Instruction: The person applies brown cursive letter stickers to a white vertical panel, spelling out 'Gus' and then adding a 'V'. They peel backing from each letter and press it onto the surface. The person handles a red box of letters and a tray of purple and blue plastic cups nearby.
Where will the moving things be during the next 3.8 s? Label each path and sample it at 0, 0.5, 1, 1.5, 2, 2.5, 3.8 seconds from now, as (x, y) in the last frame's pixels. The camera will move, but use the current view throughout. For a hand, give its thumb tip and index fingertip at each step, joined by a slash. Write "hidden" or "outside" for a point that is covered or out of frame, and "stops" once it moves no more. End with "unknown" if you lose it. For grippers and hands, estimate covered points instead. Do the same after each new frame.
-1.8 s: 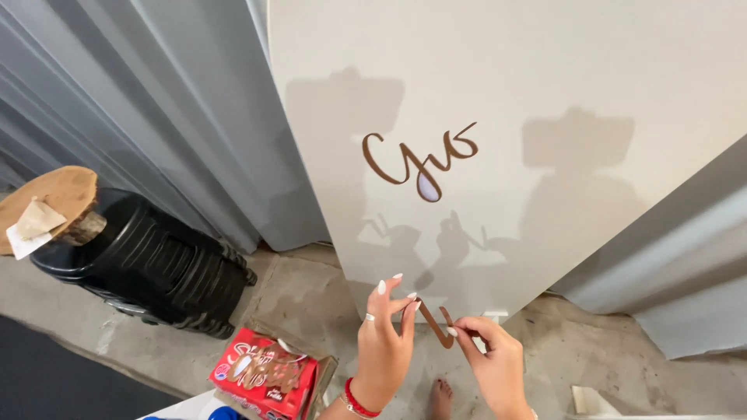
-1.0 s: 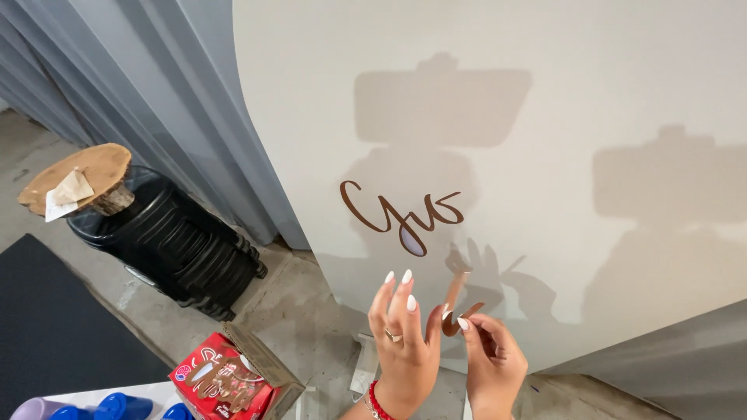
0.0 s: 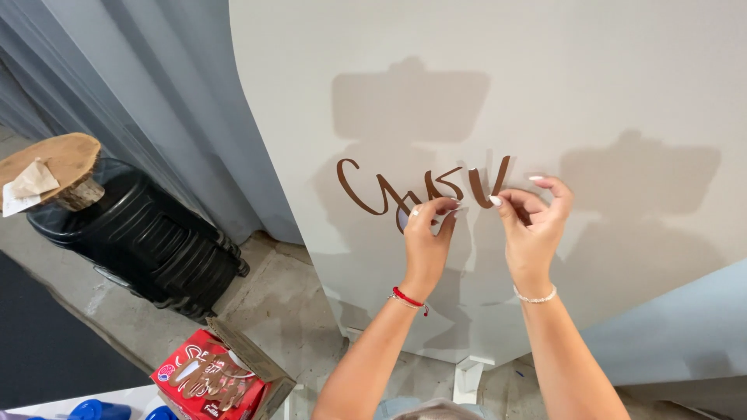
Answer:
brown letter V sticker: (488, 189) (484, 180) (484, 173) stops
left hand: (455, 213)/(455, 206) (446, 224)/(452, 212) (449, 229)/(454, 217) (452, 225)/(467, 206) (455, 230)/(467, 207) (458, 236)/(471, 211) (463, 233)/(480, 207)
right hand: (497, 194)/(533, 181) (497, 186)/(534, 194) (500, 180)/(534, 189) (500, 182)/(532, 194) (502, 183)/(532, 195) (502, 183)/(536, 197) (502, 180)/(537, 193)

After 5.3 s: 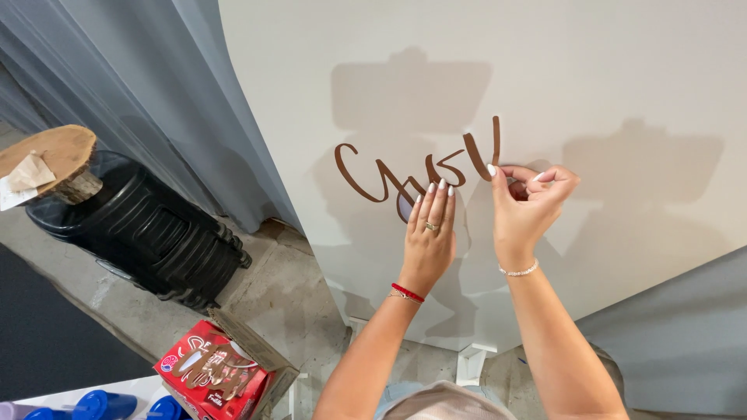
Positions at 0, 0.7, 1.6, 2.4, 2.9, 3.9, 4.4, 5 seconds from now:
left hand: (439, 221)/(452, 189) (456, 231)/(474, 205) (480, 263)/(501, 244) (462, 212)/(479, 183) (459, 203)/(480, 171) (457, 201)/(480, 172) (452, 200)/(481, 170) (449, 201)/(482, 168)
right hand: (502, 167)/(539, 178) (501, 164)/(540, 176) (499, 164)/(540, 174) (501, 164)/(541, 171) (499, 164)/(539, 172) (499, 165)/(542, 168) (500, 164)/(542, 165) (499, 174)/(516, 157)

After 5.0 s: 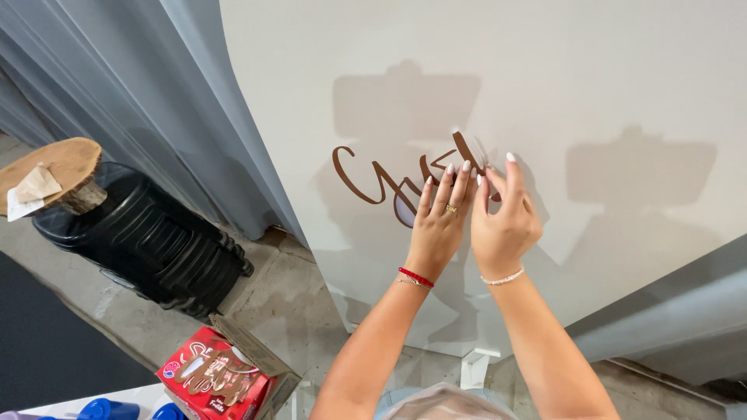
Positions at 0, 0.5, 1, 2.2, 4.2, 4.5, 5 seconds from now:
brown letter V sticker: (473, 156) (474, 157) (475, 157) (476, 141) hidden (491, 163) (491, 163)
brown cursive joined-letters sticker: (205, 370) (205, 370) (205, 370) (205, 370) (157, 396) outside outside
left hand: (444, 204)/(476, 171) (446, 204)/(476, 171) (459, 205)/(475, 176) (452, 174)/(468, 142) (172, 373)/(182, 364) (114, 408)/(124, 378) outside
right hand: (492, 176)/(508, 159) (502, 180)/(519, 164) (468, 214)/(482, 185) (483, 175)/(478, 149) outside outside outside

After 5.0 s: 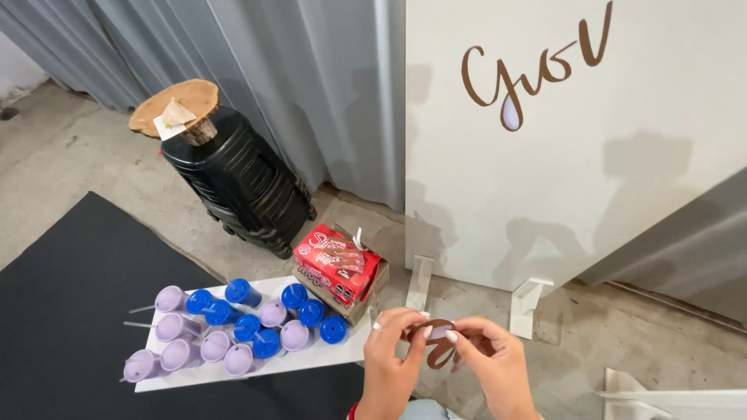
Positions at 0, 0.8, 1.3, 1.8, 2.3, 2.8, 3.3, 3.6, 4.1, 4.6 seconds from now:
left hand: (423, 327)/(424, 319) (497, 401)/(463, 385) (503, 409)/(494, 417) (511, 415)/(504, 416) (508, 418)/outside outside outside outside outside outside
right hand: (448, 334)/(445, 333) (518, 414)/(506, 409) (525, 419)/(515, 410) outside/(516, 419) outside outside outside outside stops

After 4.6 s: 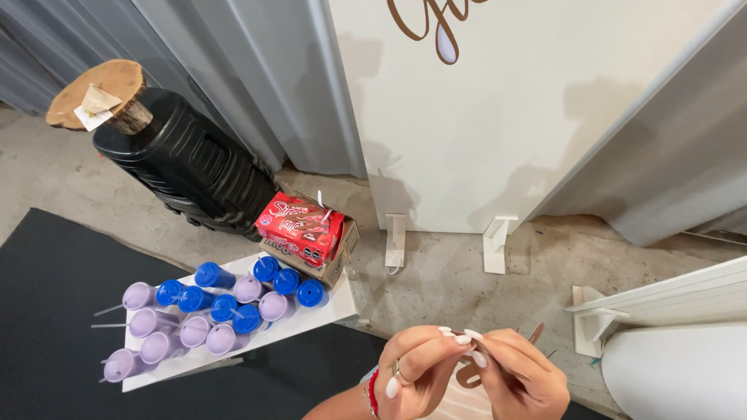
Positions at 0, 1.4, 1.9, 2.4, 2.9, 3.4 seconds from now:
left hand: (460, 348)/(457, 341) (453, 336)/(378, 323) (455, 341)/(409, 352) (454, 331)/(388, 342) (435, 345)/(464, 331) (496, 347)/(490, 357)
right hand: (473, 349)/(472, 341) (475, 352)/(472, 343) (476, 351)/(474, 341) (477, 346)/(477, 340) (531, 351)/(474, 334) (477, 329)/(475, 340)

